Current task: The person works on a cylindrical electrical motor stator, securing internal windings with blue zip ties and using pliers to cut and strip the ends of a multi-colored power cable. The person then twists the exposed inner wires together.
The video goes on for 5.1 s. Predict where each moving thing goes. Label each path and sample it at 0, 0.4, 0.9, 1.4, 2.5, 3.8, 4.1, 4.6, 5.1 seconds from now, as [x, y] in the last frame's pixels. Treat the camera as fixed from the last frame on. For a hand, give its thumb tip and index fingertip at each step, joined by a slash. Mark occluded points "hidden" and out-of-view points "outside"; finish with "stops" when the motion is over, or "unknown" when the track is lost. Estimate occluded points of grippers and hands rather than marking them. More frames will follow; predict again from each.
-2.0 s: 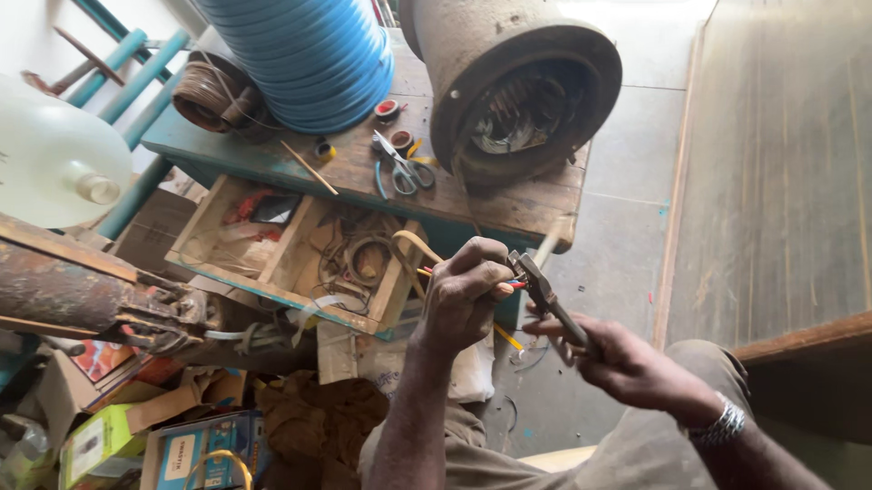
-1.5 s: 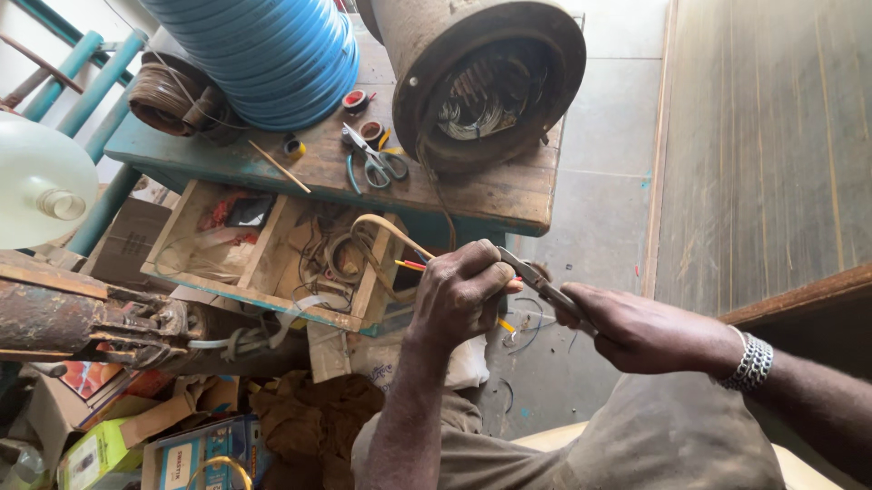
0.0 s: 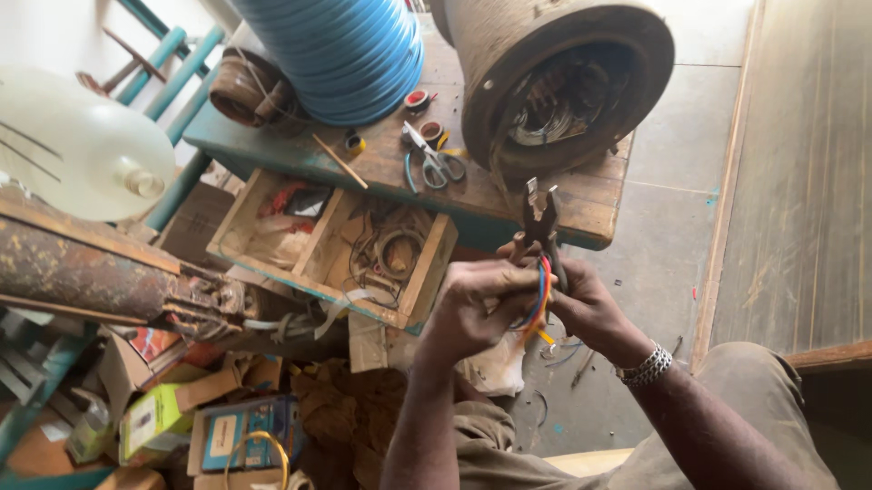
dark metal pliers: [542, 229] [540, 259] [534, 331] [571, 267] [577, 260] [549, 244] [572, 230] [557, 240] [581, 235]
power cable with multi-colored wires: [542, 283] [480, 244] [499, 278] [491, 261] [509, 278] [511, 266] [526, 253] [520, 260] [546, 255]
left hand: [536, 302]/[542, 278] [504, 243]/[507, 247] [485, 234]/[490, 237] [521, 245]/[507, 247] [535, 265]/[542, 254] [561, 260]/[547, 244] [558, 240]/[558, 232] [555, 251]/[534, 246] [591, 253]/[551, 245]
right hand: [536, 291]/[513, 272] [518, 299]/[521, 284] [527, 362]/[541, 359] [566, 325]/[548, 297] [573, 279]/[574, 251] [560, 301]/[549, 296] [581, 280]/[563, 284] [553, 283]/[553, 263] [582, 278]/[569, 266]

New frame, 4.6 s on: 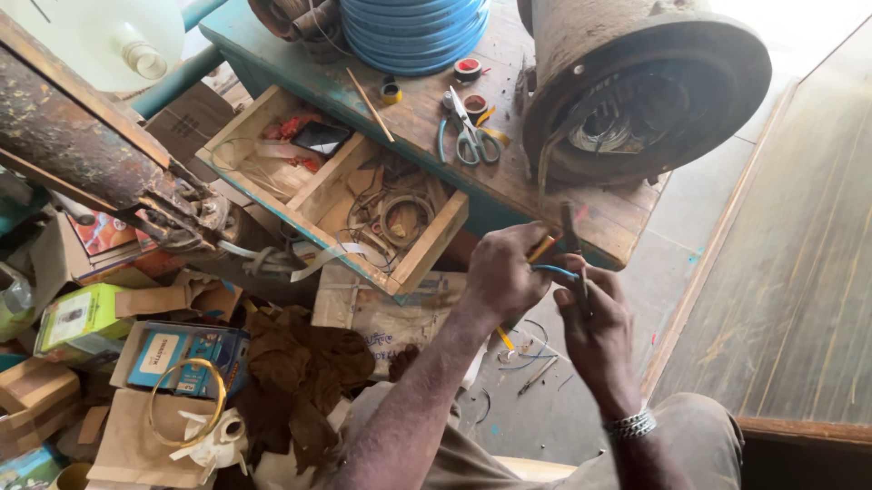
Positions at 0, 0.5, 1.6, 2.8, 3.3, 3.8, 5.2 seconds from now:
dark metal pliers: [574, 253] [600, 254] [587, 277] [637, 245] [639, 220] [568, 271] [594, 266]
power cable with multi-colored wires: [534, 261] [561, 264] [549, 268] [537, 269] [543, 269] [513, 245] [553, 260]
left hand: [572, 263]/[552, 252] [608, 275]/[568, 256] [543, 271]/[551, 261] [568, 258]/[532, 267] [573, 278]/[559, 277] [537, 239]/[533, 237] [608, 272]/[589, 260]
right hand: [558, 293]/[562, 274] [590, 296]/[577, 282] [583, 310]/[584, 303] [588, 294]/[584, 273] [585, 264]/[590, 262] [563, 321]/[545, 293] [596, 294]/[592, 279]

